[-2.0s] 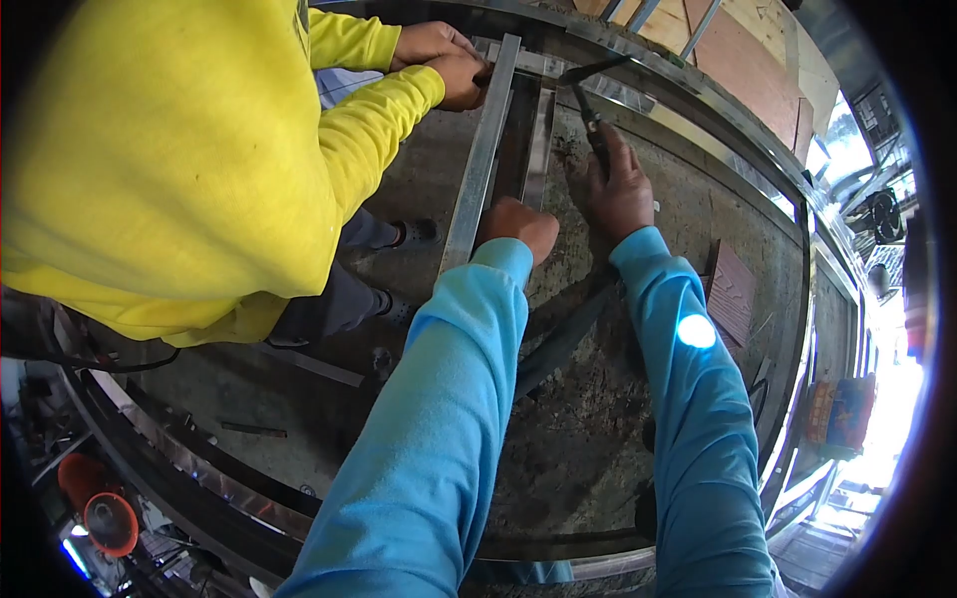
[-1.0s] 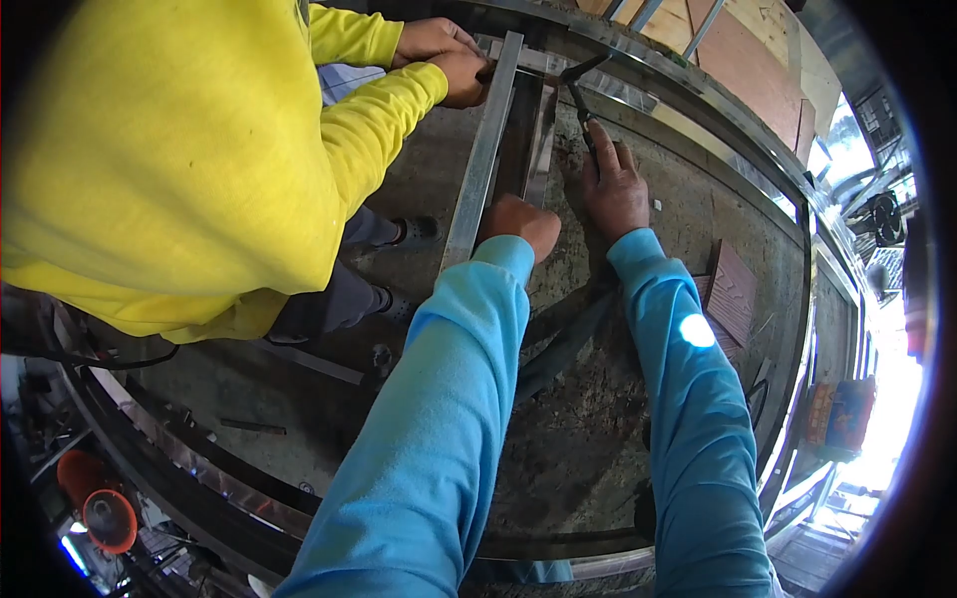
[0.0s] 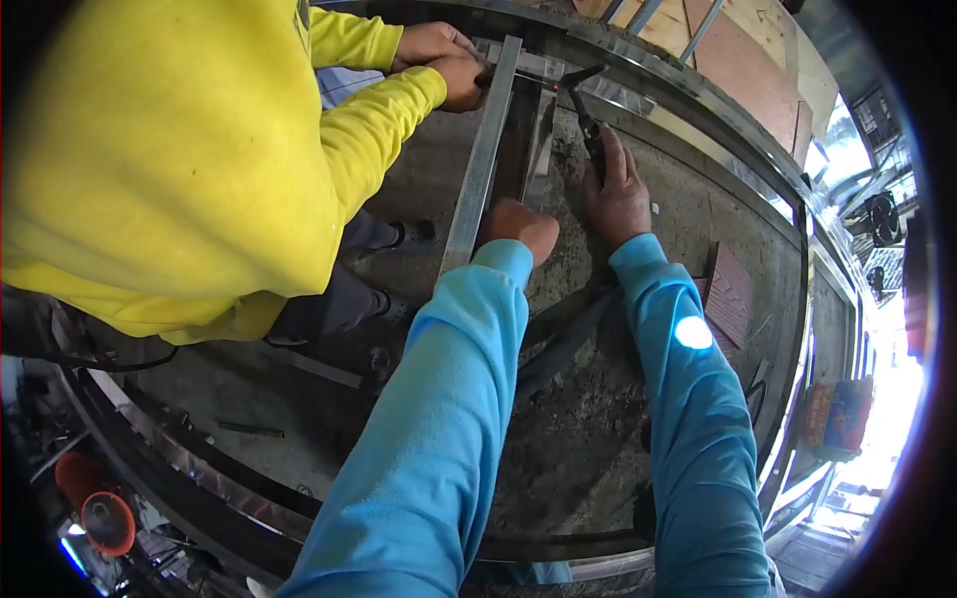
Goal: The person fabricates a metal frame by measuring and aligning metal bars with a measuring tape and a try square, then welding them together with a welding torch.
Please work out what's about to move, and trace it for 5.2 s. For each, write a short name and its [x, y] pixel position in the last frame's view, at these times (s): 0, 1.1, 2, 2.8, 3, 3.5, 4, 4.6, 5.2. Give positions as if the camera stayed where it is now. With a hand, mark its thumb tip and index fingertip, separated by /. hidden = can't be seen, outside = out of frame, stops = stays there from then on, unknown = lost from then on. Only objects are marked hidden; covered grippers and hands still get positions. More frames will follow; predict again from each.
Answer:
black welding torch: [591, 132] [588, 136] [585, 129] [602, 129] [590, 129] [585, 127] [654, 191] [641, 299] [641, 299]
left hand: [536, 224]/[525, 238] [532, 227]/[514, 227] [538, 233]/[523, 236] [530, 228]/[521, 237] [528, 227]/[525, 236] [522, 233]/[516, 238] [494, 208]/[486, 205] [538, 297]/[490, 273] [557, 532]/[531, 487]
right hand: [591, 167]/[604, 126] [590, 173]/[587, 132] [588, 170]/[587, 131] [598, 163]/[613, 126] [594, 166]/[601, 127] [581, 165]/[581, 127] [638, 211]/[673, 200] outside/[608, 591] outside

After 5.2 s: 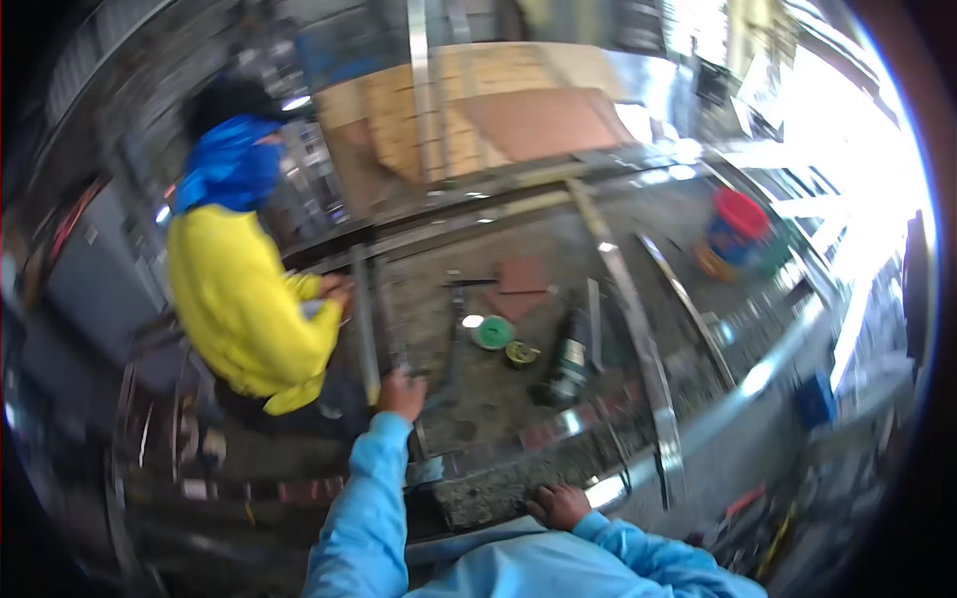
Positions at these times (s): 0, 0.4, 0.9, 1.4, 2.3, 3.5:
long curved steel bar: [634, 317] [634, 317] [624, 311] [620, 305] [654, 173] [234, 531]
left hand: [422, 379]/[407, 371] [450, 501]/[446, 496] [469, 528]/[461, 524] [466, 532]/[458, 528] [409, 536]/[409, 529] [169, 542]/[173, 524]
right hand: [530, 508]/[537, 497] [542, 513]/[543, 502] [650, 418]/[670, 400] [642, 418]/[651, 413] [610, 462]/[646, 433] [394, 572]/[385, 534]

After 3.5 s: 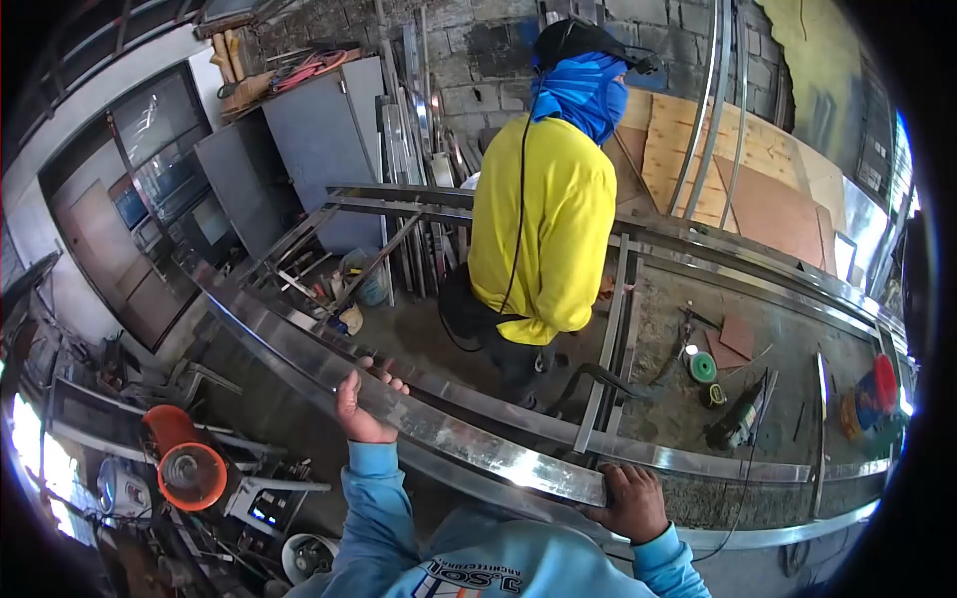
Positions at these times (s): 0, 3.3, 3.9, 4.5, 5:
long curved steel bar: [381, 401] hidden [414, 333] [439, 320] [460, 300]

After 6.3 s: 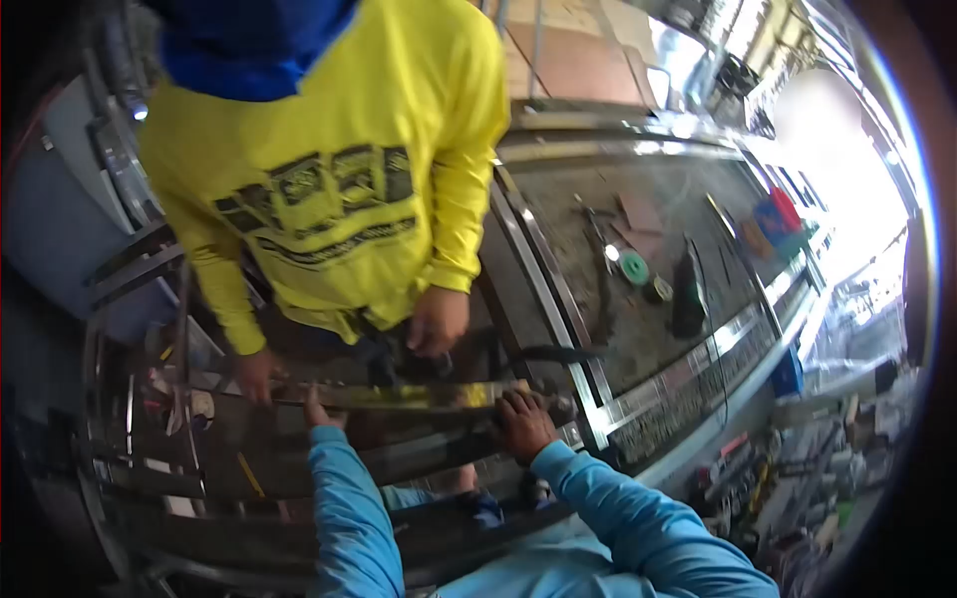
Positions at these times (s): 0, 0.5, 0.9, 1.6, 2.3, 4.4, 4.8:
long curved steel bar: [359, 396] [366, 421] [379, 430] [371, 431] [357, 409] [364, 353] [385, 347]
left hand: [312, 380]/[319, 380] [322, 403]/[329, 394] unknown
right hand: [491, 427]/[500, 399] [502, 420]/[516, 388] [506, 418]/[514, 381] [511, 423]/[511, 376] [474, 383]/[474, 354] [487, 334]/[491, 302] [486, 387]/[481, 347]

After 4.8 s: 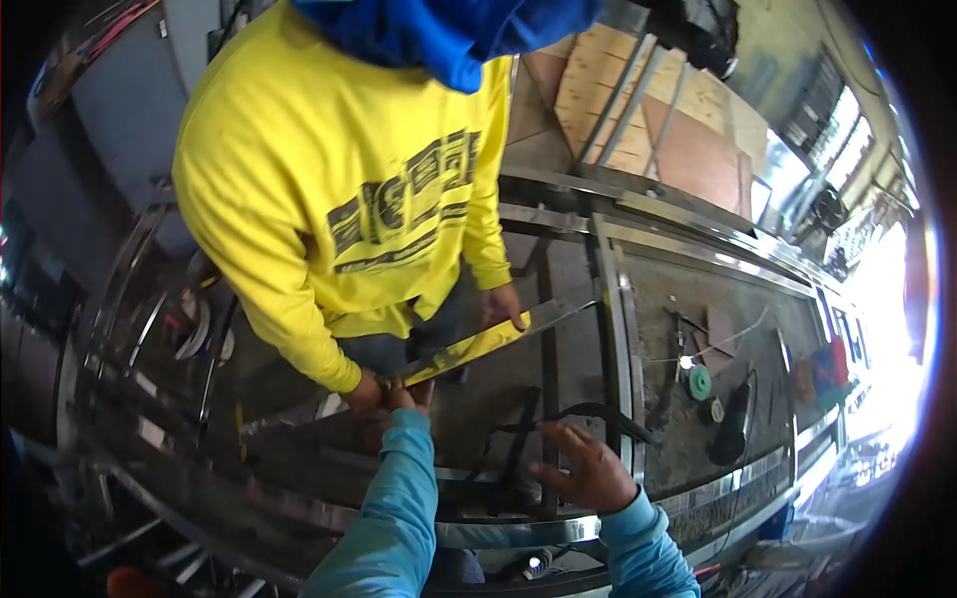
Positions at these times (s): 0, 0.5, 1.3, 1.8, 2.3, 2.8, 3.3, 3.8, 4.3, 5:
long curved steel bar: [426, 368] [478, 368] [468, 377] [476, 330] stops
left hand: [395, 366]/[404, 363] [430, 368]/[438, 365] [432, 380]/[438, 375] [487, 357]/[489, 365] [451, 492]/[435, 485] [464, 525]/[433, 513] [467, 529]/[438, 519] [464, 531]/[439, 517] stops
right hand: [537, 471]/[548, 426] [598, 543]/[614, 516] [599, 533]/[609, 509] [595, 543]/[603, 521] [620, 544]/[631, 515] [601, 506]/[625, 473] [607, 513]/[625, 488] [629, 511]/[649, 484] [661, 531]/[670, 518] [680, 527]/[686, 522]

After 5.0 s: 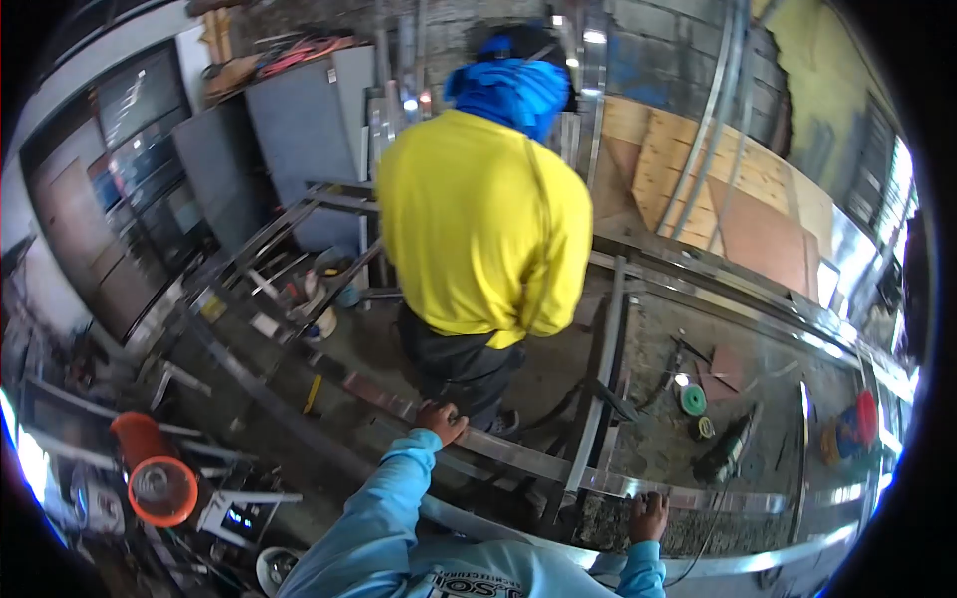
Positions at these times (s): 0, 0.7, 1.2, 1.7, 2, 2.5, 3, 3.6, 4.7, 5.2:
long curved steel bar: [530, 341] [530, 341] [530, 341] [530, 341] [530, 341] [530, 341] [530, 341] [544, 302] [500, 310] [535, 302]
left hand: [466, 419]/[454, 415] [507, 399]/[497, 397] [570, 274]/[570, 290] [574, 237]/[575, 234] [595, 279]/[610, 292] [585, 265]/[586, 267] [568, 228]/[574, 226] [555, 278]/[557, 286] [556, 301]/[557, 302] [577, 288]/[576, 291]
right hand: [639, 501]/[646, 499] [648, 500]/[659, 495] [650, 455]/[662, 457] [648, 454]/[660, 456] stops

